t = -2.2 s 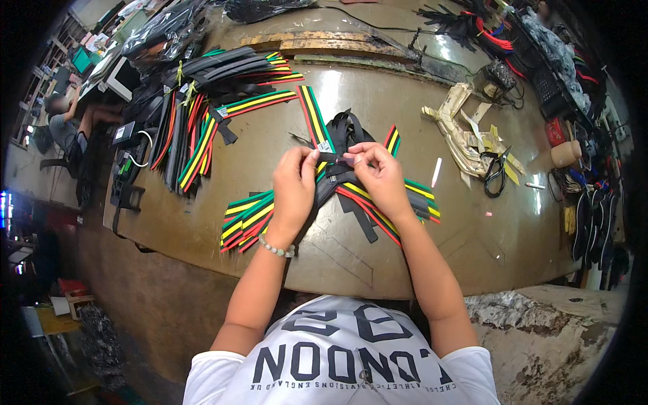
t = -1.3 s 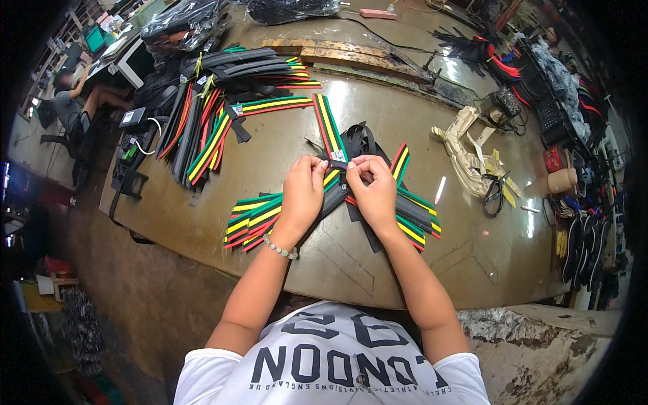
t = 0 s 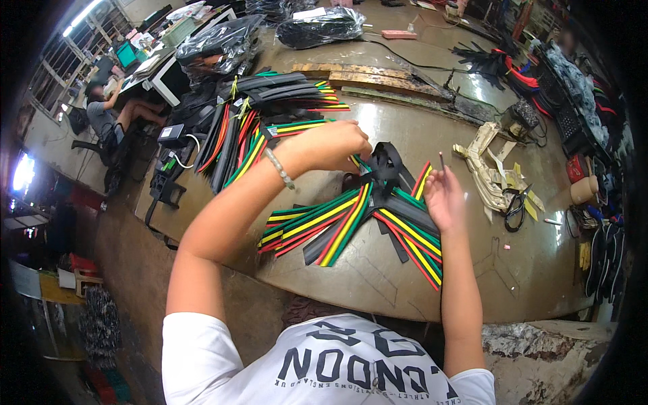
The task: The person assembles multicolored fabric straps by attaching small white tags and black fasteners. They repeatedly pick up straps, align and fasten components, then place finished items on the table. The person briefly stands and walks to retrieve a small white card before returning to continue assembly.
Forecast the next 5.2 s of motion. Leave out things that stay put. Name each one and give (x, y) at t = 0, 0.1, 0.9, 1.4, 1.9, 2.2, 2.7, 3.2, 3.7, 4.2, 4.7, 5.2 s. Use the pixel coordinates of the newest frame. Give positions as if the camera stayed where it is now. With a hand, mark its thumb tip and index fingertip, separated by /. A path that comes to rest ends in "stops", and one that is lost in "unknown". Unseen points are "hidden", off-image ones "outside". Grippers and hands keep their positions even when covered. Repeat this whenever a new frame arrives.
small purple thread snips: (442, 167) (443, 167) (436, 176) (444, 173) (379, 187) (377, 197) (380, 187) (383, 185) (450, 170) (394, 177) (392, 178) (382, 185)
striped V-shaped sandal strap: (364, 174) (377, 155) (291, 138) (297, 134) stops
black padded V-shaped sandal strap: (375, 200) (375, 200) (375, 200) (373, 199) (363, 193) (363, 193) (364, 193) (366, 193) (369, 179) (369, 196) stops
left hand: (353, 168)/(364, 157) (354, 152)/(362, 140) (292, 151)/(280, 130) (371, 212)/(363, 189) (358, 206)/(354, 195) (357, 208)/(353, 204) (336, 190)/(335, 189) (346, 205)/(338, 179) (350, 193)/(357, 177) (359, 191)/(359, 187) (360, 192)/(355, 191) (357, 193)/(351, 190)
right hand: (448, 168)/(443, 174) (448, 169)/(443, 174) (442, 169)/(435, 174) (449, 172)/(451, 183) (387, 188)/(385, 190) (386, 196)/(388, 199) (389, 186)/(389, 192) (392, 183)/(390, 190) (458, 165)/(448, 171) (410, 176)/(402, 183) (403, 180)/(394, 187) (392, 185)/(389, 191)

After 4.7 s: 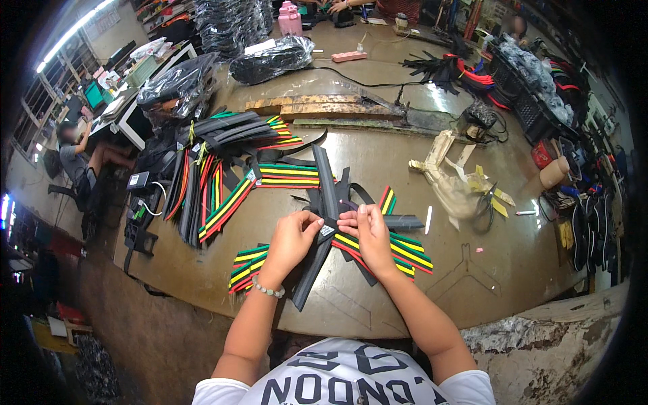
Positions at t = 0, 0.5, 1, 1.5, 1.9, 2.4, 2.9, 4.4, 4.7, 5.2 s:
small purple thread snips: (350, 206) (342, 214) (333, 221) (352, 202) (353, 205) (347, 223) (344, 224) (349, 195) (339, 216) (348, 202)
black padded V-shaped sandal strap: (328, 229) (328, 227) (329, 226) (329, 226) (332, 220) (332, 223) (331, 224) (332, 241) (334, 245) (335, 246)
left hand: (321, 224)/(316, 223) (318, 225)/(312, 223) (318, 225)/(312, 223) (349, 283)/(344, 274) (334, 236)/(338, 226) (330, 235)/(328, 230) (332, 241)/(327, 238) (308, 216)/(306, 211) (312, 213)/(308, 212) (318, 227)/(305, 232)
right hand: (361, 206)/(353, 214) (351, 212)/(349, 218) (337, 220)/(343, 225) (364, 198)/(356, 208) (366, 201)/(362, 211) (355, 218)/(360, 225) (358, 212)/(358, 219) (359, 193)/(350, 204) (349, 208)/(349, 216) (360, 200)/(355, 207)

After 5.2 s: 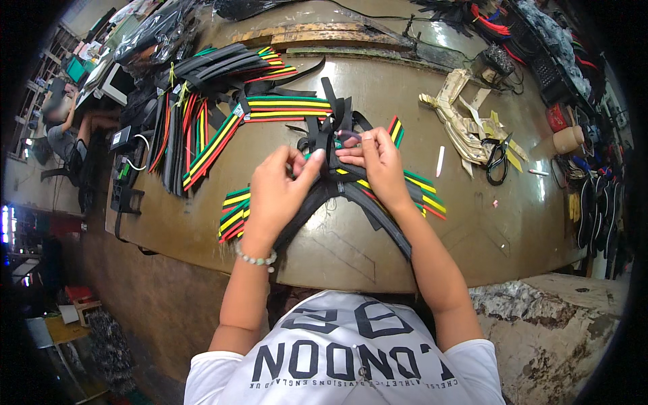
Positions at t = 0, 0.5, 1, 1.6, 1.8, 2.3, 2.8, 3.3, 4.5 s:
small purple thread snips: (350, 136) (374, 121) (377, 87) (335, 140) (326, 137) (320, 133) (397, 121) (376, 124) (348, 141)
black padded V-shaped sandal strap: (335, 185) (323, 162) (326, 180) (322, 172) (323, 171) (324, 169) (235, 136) (232, 113) (234, 112)
left hand: (315, 164)/(300, 170) (225, 102)/(252, 82) (316, 173)/(306, 159) (301, 142)/(297, 140) (303, 143)/(298, 141) (305, 145)/(299, 143) (212, 149)/(240, 116) (227, 97)/(214, 88) (329, 225)/(322, 223)
right hand: (365, 133)/(358, 142) (389, 124)/(375, 131) (389, 96)/(366, 100) (350, 139)/(345, 146) (338, 137)/(340, 142) (334, 133)/(340, 137) (407, 126)/(391, 130) (388, 123)/(378, 131) (351, 139)/(350, 147)

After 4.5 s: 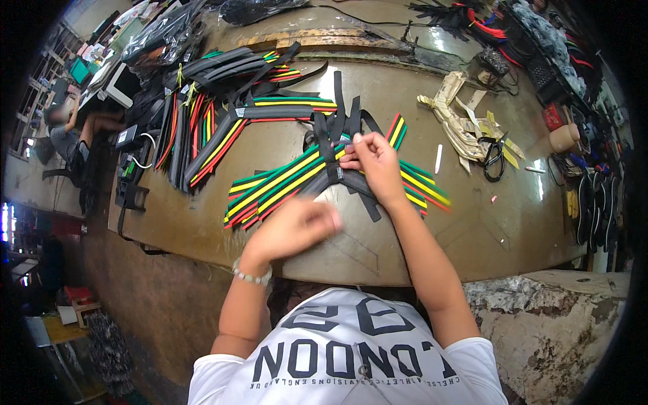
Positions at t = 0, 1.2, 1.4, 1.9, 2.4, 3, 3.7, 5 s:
small purple thread snips: (350, 140) (491, 121) (514, 147) hidden hidden (343, 138) (340, 140) (368, 131)
black padded V-shaped sandal strap: (336, 175) (332, 171) (333, 170) (332, 163) (328, 141) (333, 144) stops
black-handled scissors: (494, 158) (494, 158) (494, 158) (490, 161) (484, 210) (487, 205) stops
left hand: (333, 219)/(326, 218) (328, 186)/(317, 171) (318, 184)/(318, 174) (316, 178)/(310, 170) (318, 148)/(315, 147) (325, 150)/(318, 149) (328, 150)/(315, 152) (357, 220)/(351, 218)
right hand: (353, 138)/(352, 145) (497, 126)/(486, 121) (520, 151)/(513, 148) (496, 158)/(497, 165) (503, 223)/(499, 231) (345, 134)/(347, 141) (349, 134)/(347, 143) (379, 125)/(376, 136)

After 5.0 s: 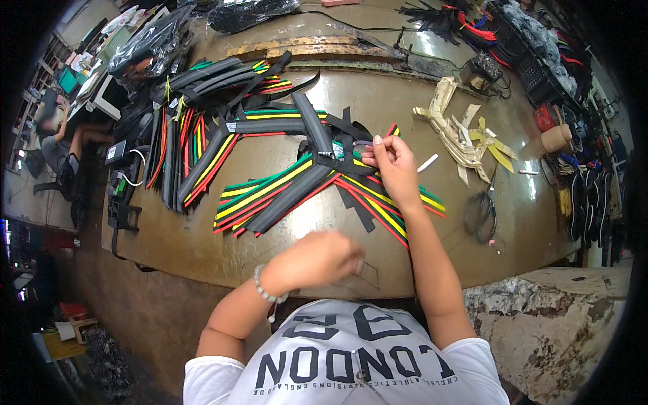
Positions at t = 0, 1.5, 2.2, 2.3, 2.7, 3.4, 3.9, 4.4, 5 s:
small purple thread snips: (363, 144) (354, 147) (393, 132) (405, 129) (391, 133) (369, 143) (353, 155) (362, 144) (367, 140)
black padded V-shaped sandal strap: (326, 160) (324, 160) (333, 151) (333, 124) (216, 132) (211, 130) stops
left hand: (356, 236)/(350, 234) (313, 168)/(307, 162) (316, 144)/(332, 132) (306, 127)/(318, 108) (242, 133)/(235, 125) (347, 150)/(338, 151) (334, 154)/(329, 153) (299, 163)/(287, 147) (320, 172)/(318, 164)
right hand: (375, 137)/(372, 148) (365, 143)/(360, 154) (404, 131)/(392, 137) (416, 131)/(407, 138) (402, 132)/(392, 141) (378, 141)/(371, 149) (356, 153)/(363, 158) (368, 141)/(364, 151) (391, 139)/(380, 143)

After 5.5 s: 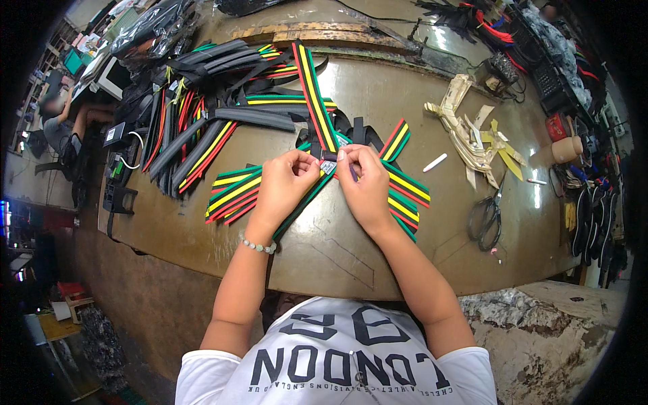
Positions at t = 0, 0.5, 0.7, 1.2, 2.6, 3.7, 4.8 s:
small purple thread snips: (351, 167) (356, 139) (364, 134) (354, 154) (395, 125) (446, 128) (367, 138)
striped V-shaped sandal strap: (329, 161) (331, 160) (331, 160) (330, 160) (350, 111) (336, 162) (245, 113)
left hand: (318, 163)/(312, 164) (302, 159)/(296, 165) (349, 223)/(344, 218) (333, 177)/(332, 170) (310, 109)/(323, 89) (330, 176)/(318, 151) (241, 134)/(225, 120)
right hand: (339, 154)/(345, 159) (365, 137)/(361, 145) (382, 129)/(372, 139) (362, 147)/(365, 156) (406, 128)/(393, 134) (453, 130)/(439, 136) (385, 140)/(377, 149)

